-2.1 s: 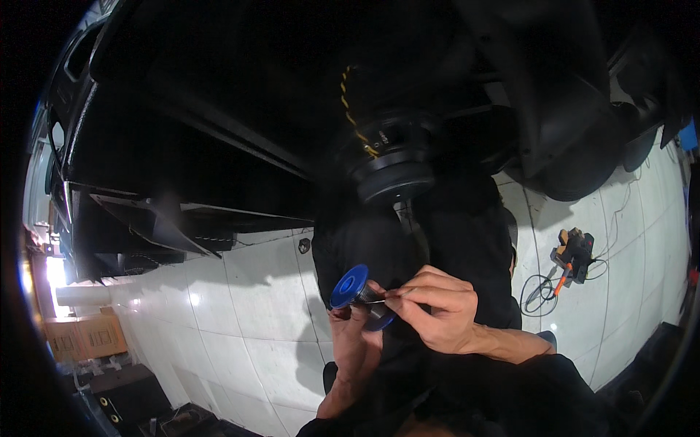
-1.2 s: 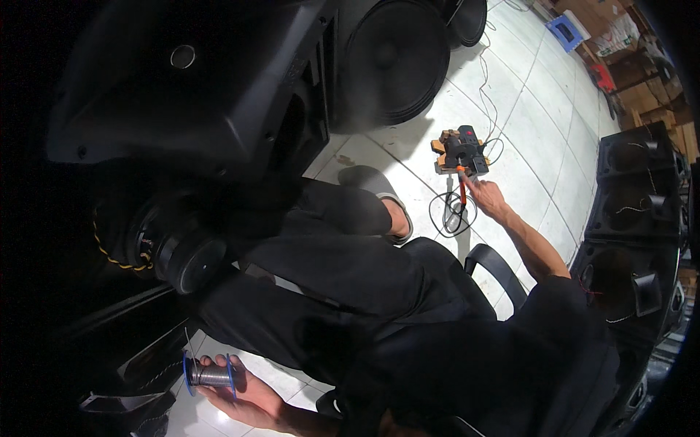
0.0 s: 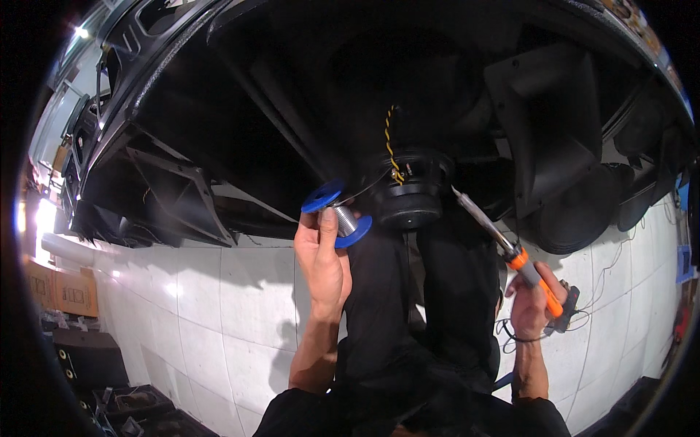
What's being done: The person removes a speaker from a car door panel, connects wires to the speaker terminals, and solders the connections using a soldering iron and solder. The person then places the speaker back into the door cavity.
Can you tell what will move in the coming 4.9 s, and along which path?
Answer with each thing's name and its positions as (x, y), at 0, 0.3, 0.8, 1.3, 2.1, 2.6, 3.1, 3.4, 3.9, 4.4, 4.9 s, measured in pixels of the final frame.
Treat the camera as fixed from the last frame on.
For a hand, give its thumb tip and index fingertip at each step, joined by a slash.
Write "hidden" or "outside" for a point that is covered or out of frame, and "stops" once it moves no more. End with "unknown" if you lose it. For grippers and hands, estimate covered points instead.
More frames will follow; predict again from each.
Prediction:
blue spool of solder wire: (338, 215) (345, 213) (349, 213) (349, 214) (353, 212) (346, 216) (351, 212) (352, 211) (340, 217) (333, 223) (333, 223)
orange and grey soldering iron: (518, 260) (486, 230) (478, 225) stops
left hand: (328, 213)/(330, 194) (335, 209)/(336, 192) (342, 209)/(340, 192) (343, 211)/(342, 194) (348, 209)/(342, 192) (340, 213)/(334, 197) (348, 210)/(340, 193) (352, 209)/(343, 191) (334, 216)/(328, 201) (328, 222)/(325, 205) (328, 224)/(324, 205)
right hand: (533, 289)/(529, 265) (501, 260)/(497, 233) (494, 253)/(490, 228) stops

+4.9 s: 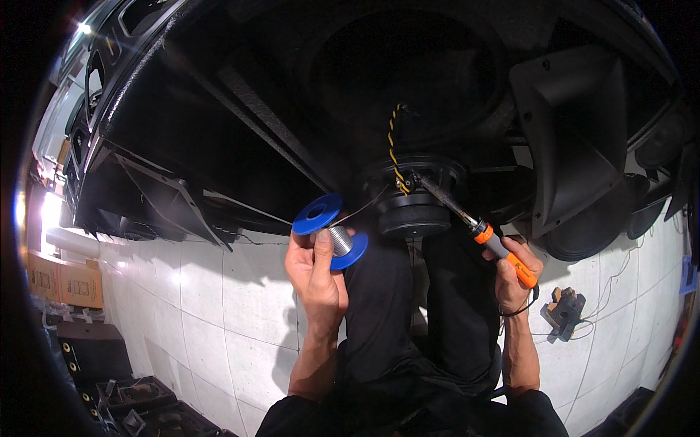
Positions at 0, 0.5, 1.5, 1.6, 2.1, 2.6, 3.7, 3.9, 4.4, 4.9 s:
blue spool of solder wire: (330, 232) (327, 235) (330, 238) (331, 235) (354, 229) (360, 229) (360, 228) (359, 228) (361, 224) (361, 222)
orange and grey soldering iron: (485, 234) (493, 236) (521, 252) (518, 248) (533, 181) (520, 176) (513, 179) (511, 180) (516, 173) (514, 173)
left hand: (324, 233)/(322, 211) (320, 238)/(318, 216) (322, 238)/(322, 216) (325, 237)/(325, 214) (347, 228)/(347, 210) (359, 231)/(357, 214) (360, 229)/(356, 211) stops
right hand: (497, 264)/(497, 238) (505, 270)/(505, 241) (532, 288)/(534, 255) (533, 290)/(537, 253) (573, 226)/(565, 176) (563, 214)/(548, 165) (552, 212)/(541, 165) (551, 213)/(539, 166) (556, 196)/(542, 155) (553, 198)/(541, 154)

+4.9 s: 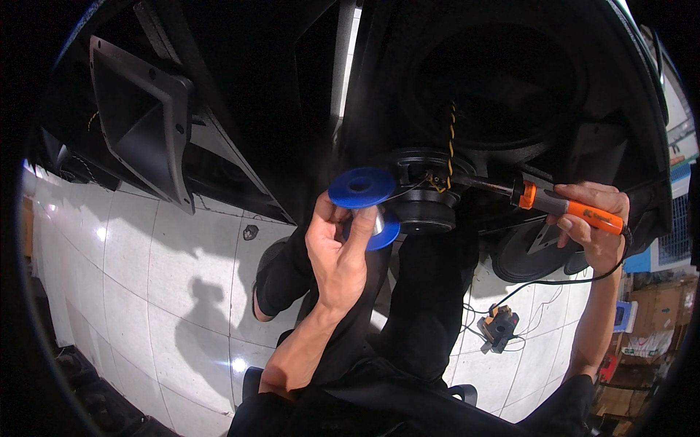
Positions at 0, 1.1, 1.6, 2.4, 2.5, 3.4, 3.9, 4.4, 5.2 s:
blue spool of solder wire: (366, 208) (364, 203) (366, 203) (354, 212) (353, 213) (360, 208) (365, 202) stops
orange and grey soldering iron: (529, 196) (528, 196) (528, 196) (529, 195) (529, 195) (535, 193) (534, 186) (534, 181) (532, 180)
left hand: (371, 210)/(362, 190) (365, 208)/(359, 185) (368, 208)/(362, 185) (354, 217)/(345, 194) (354, 218)/(345, 194) (360, 211)/(354, 190) (371, 206)/(359, 186) (374, 207)/(364, 187) (376, 208)/(364, 188)
right hand: (560, 224)/(555, 187) (557, 227)/(554, 189) (558, 226)/(553, 189) (558, 224)/(555, 189) (558, 224)/(554, 190) (568, 226)/(559, 186) (575, 212)/(557, 177) (576, 203)/(558, 173) (577, 188)/(562, 167)

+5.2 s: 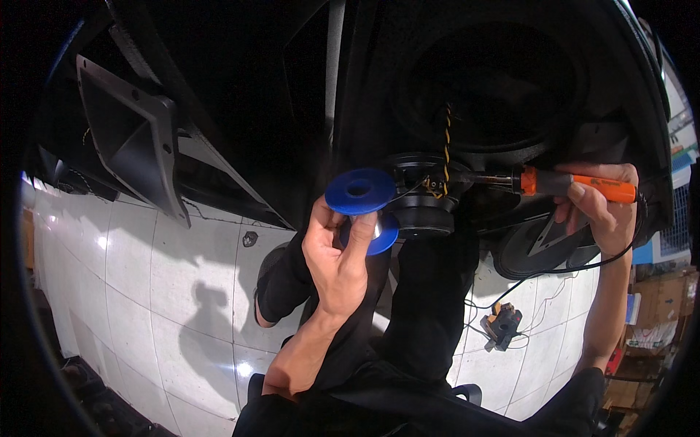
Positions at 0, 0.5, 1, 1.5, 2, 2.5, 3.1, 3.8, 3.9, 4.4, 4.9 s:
blue spool of solder wire: (364, 211) (363, 211) (365, 211) (366, 211) (366, 210) (364, 211) (346, 221) stops
left hand: (372, 216)/(359, 195) (371, 216)/(359, 196) (373, 217)/(360, 195) (376, 217)/(360, 199) (376, 217)/(359, 197) (376, 217)/(360, 198) (348, 227)/(337, 206) unknown

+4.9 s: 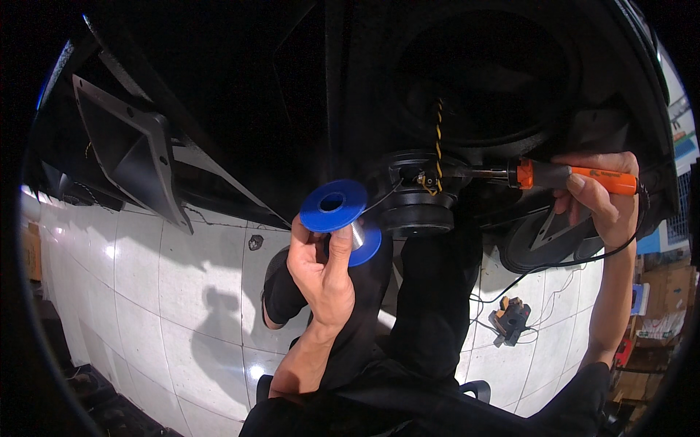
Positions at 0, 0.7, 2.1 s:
blue spool of solder wire: (342, 222) (341, 223) (255, 247)
orange and grey soldering iron: (527, 174) (527, 174) (578, 256)
left hand: (344, 228)/(335, 208) (344, 230)/(335, 210) (240, 246)/(248, 226)
right hand: (575, 181)/(557, 156) (574, 181)/(559, 157) (607, 282)/(597, 251)

